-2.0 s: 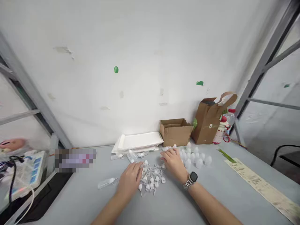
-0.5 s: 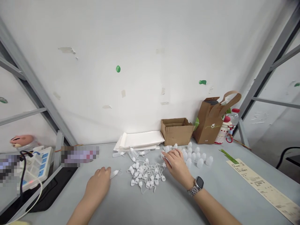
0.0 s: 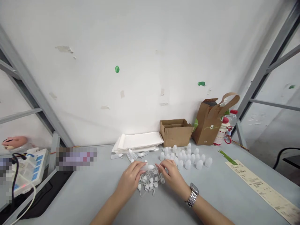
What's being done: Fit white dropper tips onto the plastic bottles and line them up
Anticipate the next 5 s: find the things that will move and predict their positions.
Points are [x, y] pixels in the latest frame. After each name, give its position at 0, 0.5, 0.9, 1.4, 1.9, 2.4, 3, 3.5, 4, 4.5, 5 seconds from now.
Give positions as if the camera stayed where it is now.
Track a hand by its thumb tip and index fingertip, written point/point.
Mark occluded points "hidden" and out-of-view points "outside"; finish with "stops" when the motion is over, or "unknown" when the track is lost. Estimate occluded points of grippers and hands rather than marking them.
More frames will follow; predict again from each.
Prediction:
translucent plastic bottle: [145, 168] [148, 171] [141, 167] [147, 172] [148, 174] [147, 174] [147, 174] [147, 174] [137, 167] [141, 168] [138, 165]
white dropper tip: [150, 167] [153, 170] [147, 164] [153, 171] [154, 173] [154, 173] [154, 173] [154, 173] [158, 167] hidden hidden
left hand: [143, 169]/[148, 163] [143, 173]/[150, 170] [138, 169]/[143, 165] [145, 176]/[151, 169] [143, 176]/[150, 172] [145, 178]/[150, 171] [145, 176]/[149, 170] [143, 175]/[149, 171] [136, 167]/[140, 165] [140, 170]/[144, 168] [132, 165]/[136, 164]
right hand: [159, 164]/[161, 174] [158, 164]/[160, 177] [158, 165]/[158, 174] [154, 170]/[157, 179] [156, 172]/[156, 177] [154, 172]/[155, 180] [154, 171]/[155, 180] [154, 173]/[151, 177] [157, 169]/[156, 168] [155, 170]/[154, 159] [162, 162]/[162, 170]

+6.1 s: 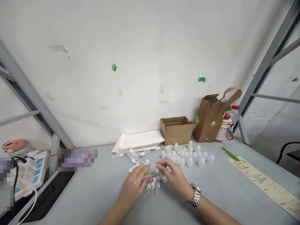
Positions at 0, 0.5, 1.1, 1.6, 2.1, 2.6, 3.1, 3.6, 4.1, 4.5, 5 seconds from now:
translucent plastic bottle: [153, 168] [168, 159] [168, 161] [166, 165] [167, 161] [167, 161] [165, 163] [166, 159] stops
translucent plastic bottle: [131, 157] [131, 157] [131, 157] [128, 159] [128, 160] [128, 161] [128, 160] [128, 160] [128, 161] [128, 161] [148, 172]
left hand: [148, 175]/[151, 165] [135, 165]/[135, 160] [134, 164]/[134, 161] [129, 164]/[126, 166] [126, 164]/[124, 166] [125, 166]/[125, 166] [126, 165]/[125, 166] [126, 166]/[125, 166] [126, 166]/[124, 164] [126, 165]/[125, 166] [147, 175]/[148, 171]
right hand: [159, 164]/[157, 165] [167, 157]/[170, 161] [169, 159]/[169, 162] [165, 161]/[166, 165] [166, 159]/[166, 163] [167, 157]/[167, 161] [164, 161]/[164, 165] [168, 156]/[167, 158] [167, 156]/[167, 158] [168, 155]/[166, 155] [155, 171]/[152, 163]

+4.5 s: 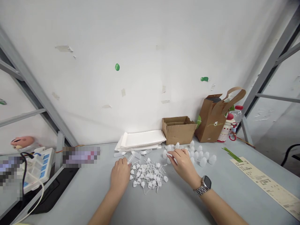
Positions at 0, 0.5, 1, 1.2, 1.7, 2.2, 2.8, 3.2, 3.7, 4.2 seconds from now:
translucent plastic bottle: [131, 159] [150, 170] [153, 170] [152, 169] [157, 167] [154, 170] stops
white dropper tip: hidden [145, 173] [147, 170] [145, 169] [150, 168] [150, 171] stops
left hand: [128, 163]/[127, 164] [149, 173]/[150, 170] [147, 168]/[148, 176] [146, 166]/[146, 176] [141, 163]/[144, 164] [149, 174]/[152, 170] [149, 173]/[151, 175] [147, 171]/[148, 180] [146, 170]/[146, 179] [148, 171]/[151, 174]
right hand: [169, 155]/[168, 154] [157, 169]/[154, 162] [158, 167]/[155, 169] [157, 168]/[155, 169] [159, 167]/[156, 166] [158, 167]/[154, 171] [159, 166]/[154, 166] [158, 171]/[155, 170] [156, 173]/[154, 169] [156, 173]/[152, 169]

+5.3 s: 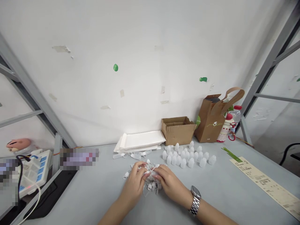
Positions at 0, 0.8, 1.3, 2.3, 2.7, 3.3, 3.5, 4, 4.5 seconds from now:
translucent plastic bottle: [155, 173] [157, 171] [155, 170] [160, 164] [148, 161] [154, 167] [156, 169] [163, 176] [197, 167]
white dropper tip: [147, 173] [143, 169] hidden hidden hidden hidden hidden hidden hidden
left hand: [147, 173]/[149, 175] [144, 169]/[145, 168] [150, 174]/[151, 173] [130, 163]/[135, 164] [125, 158]/[126, 153] [116, 159]/[114, 155] [120, 158]/[118, 155] [121, 157]/[119, 153] [122, 158]/[123, 154]
right hand: [156, 175]/[150, 173] [160, 174]/[155, 170] [156, 173]/[152, 169] [159, 163]/[159, 168] [149, 162]/[146, 162] [137, 178]/[137, 180] [137, 179]/[136, 182] [161, 177]/[159, 170] [196, 165]/[195, 166]

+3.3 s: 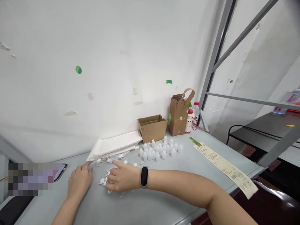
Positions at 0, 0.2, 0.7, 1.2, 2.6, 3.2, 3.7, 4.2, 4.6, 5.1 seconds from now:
translucent plastic bottle: [127, 166] [129, 167] [134, 172] [168, 158] stops
translucent plastic bottle: [92, 165] [94, 166] [96, 164] [97, 164] [124, 168] [127, 171] [127, 171] [125, 169] [126, 171] [127, 173]
white dropper tip: [98, 161] [99, 162] [101, 161] [101, 161] [131, 166] [133, 169] [133, 168] [132, 166] [131, 166] [133, 170]
left hand: [90, 168]/[89, 164] [95, 166]/[93, 164] [96, 164]/[94, 161] [97, 165]/[98, 161] [124, 172]/[127, 164] [126, 172]/[130, 171] [127, 172]/[130, 174] [123, 171]/[127, 168] [128, 176]/[131, 169] [127, 175]/[131, 169]
right hand: [112, 181]/[112, 184] [111, 182]/[111, 186] [134, 174]/[132, 168] [167, 156]/[167, 157] [135, 160]/[137, 170] [136, 162]/[141, 171] [137, 160]/[141, 171] [139, 157]/[142, 164] [133, 166]/[136, 176] [132, 166]/[137, 175]

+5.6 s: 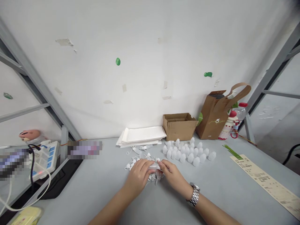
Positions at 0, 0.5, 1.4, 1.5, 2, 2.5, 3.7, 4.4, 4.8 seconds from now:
translucent plastic bottle: [153, 167] [153, 167] [153, 166] [152, 166] [148, 164] [145, 163] [149, 160] [167, 155] [170, 156]
left hand: [153, 170]/[155, 163] [152, 169]/[154, 165] [152, 169]/[155, 164] [152, 169]/[155, 165] [147, 164]/[150, 166] [144, 161]/[148, 163] [147, 162]/[148, 157] [141, 156]/[140, 151] [139, 156]/[139, 151]
right hand: [159, 161]/[161, 173] [158, 162]/[160, 174] [158, 161]/[160, 172] [158, 162]/[161, 172] [160, 160]/[158, 162] [160, 159]/[156, 161] [159, 161]/[157, 160] [168, 151]/[168, 153] [171, 154]/[170, 157]

